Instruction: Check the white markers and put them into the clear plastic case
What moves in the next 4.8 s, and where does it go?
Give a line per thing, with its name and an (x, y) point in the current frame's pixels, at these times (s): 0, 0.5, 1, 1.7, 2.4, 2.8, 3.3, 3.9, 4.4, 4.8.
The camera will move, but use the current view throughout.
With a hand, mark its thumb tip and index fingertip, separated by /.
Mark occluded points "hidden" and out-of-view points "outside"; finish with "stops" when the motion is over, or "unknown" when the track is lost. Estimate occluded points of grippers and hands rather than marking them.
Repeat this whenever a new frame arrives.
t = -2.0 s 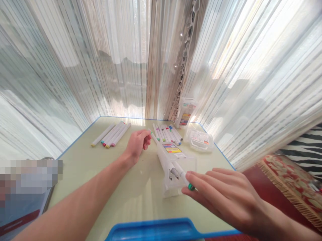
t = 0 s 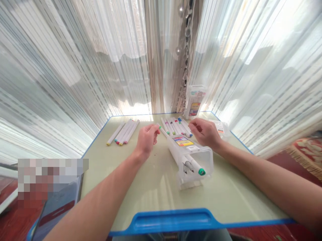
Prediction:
white marker with pink ends: (132, 132) (132, 132) (132, 132) (132, 132) (132, 132) (132, 132) (132, 132) (135, 130) (137, 130) (139, 129)
left hand: (160, 128)/(156, 135) (159, 137)/(150, 140) (162, 138)/(155, 142) (164, 144)/(158, 146) (159, 140)/(155, 142) (155, 134)/(155, 137) (154, 136)/(151, 135) (150, 135)/(145, 133) (149, 134)/(146, 129) (146, 135)/(146, 130)
right hand: (191, 126)/(192, 130) (188, 134)/(199, 140) stops

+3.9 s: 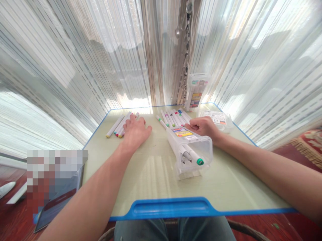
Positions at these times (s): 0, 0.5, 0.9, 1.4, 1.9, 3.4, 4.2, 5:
white marker with pink ends: (134, 123) (136, 122) (138, 121) (138, 120) hidden (153, 116) stops
left hand: (149, 126)/(144, 125) (148, 126)/(145, 121) (144, 127)/(145, 122) (140, 128)/(141, 118) unknown

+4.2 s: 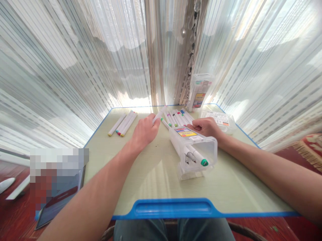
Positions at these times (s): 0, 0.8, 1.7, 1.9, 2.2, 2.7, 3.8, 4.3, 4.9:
white marker with pink ends: (158, 116) (159, 117) (162, 118) (163, 118) (165, 117) (170, 113) (174, 115) stops
left hand: (157, 119)/(157, 125) (156, 121)/(157, 126) (161, 121)/(162, 122) (162, 122)/(163, 122) (163, 123)/(164, 120) (164, 118)/(167, 117) (167, 122)/(170, 118) stops

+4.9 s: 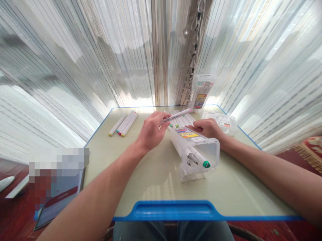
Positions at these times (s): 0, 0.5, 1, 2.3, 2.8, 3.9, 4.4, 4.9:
white marker with pink ends: (176, 116) (175, 116) (176, 116) (176, 117) (178, 117) (183, 119) (184, 120) (183, 114)
right hand: (189, 127)/(204, 131) (189, 127)/(205, 131) (189, 127)/(204, 132) (188, 127)/(204, 132) (194, 122)/(195, 122) (198, 121)/(194, 115) (199, 121)/(195, 116) (204, 116)/(202, 111)

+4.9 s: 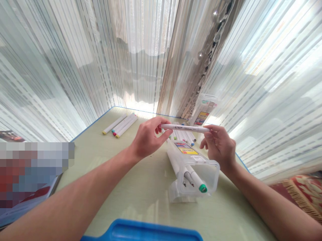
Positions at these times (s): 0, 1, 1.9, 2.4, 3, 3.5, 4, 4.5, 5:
left hand: (171, 131)/(170, 128) (171, 129)/(167, 128) (169, 127)/(170, 129) (176, 133)/(168, 131) (165, 123)/(167, 124) (164, 123)/(166, 124) (175, 134)/(169, 132) (173, 128)/(169, 130) (168, 124)/(169, 129)
right hand: (206, 134)/(204, 129) (202, 135)/(205, 132) (202, 132)/(202, 134) (195, 136)/(200, 137) (205, 130)/(199, 129) (206, 130)/(199, 128) (196, 135)/(200, 136) (199, 132)/(199, 134) (203, 130)/(199, 132)

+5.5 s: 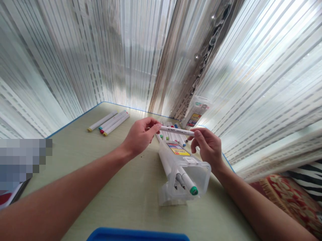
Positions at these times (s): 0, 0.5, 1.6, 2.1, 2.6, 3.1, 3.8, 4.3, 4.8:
left hand: (163, 125)/(161, 128) (161, 124)/(160, 127) (160, 124)/(160, 129) (160, 126)/(161, 128) (160, 127)/(161, 127) (167, 132)/(163, 131) (160, 126)/(164, 129) (159, 125)/(163, 129) (166, 131)/(163, 131)
right hand: (196, 132)/(191, 133) (194, 133)/(192, 133) (194, 132)/(192, 132) (196, 129)/(191, 133) (194, 131)/(189, 131) (188, 135)/(189, 133) (195, 130)/(190, 131) (198, 129)/(191, 130) (190, 134)/(190, 133)

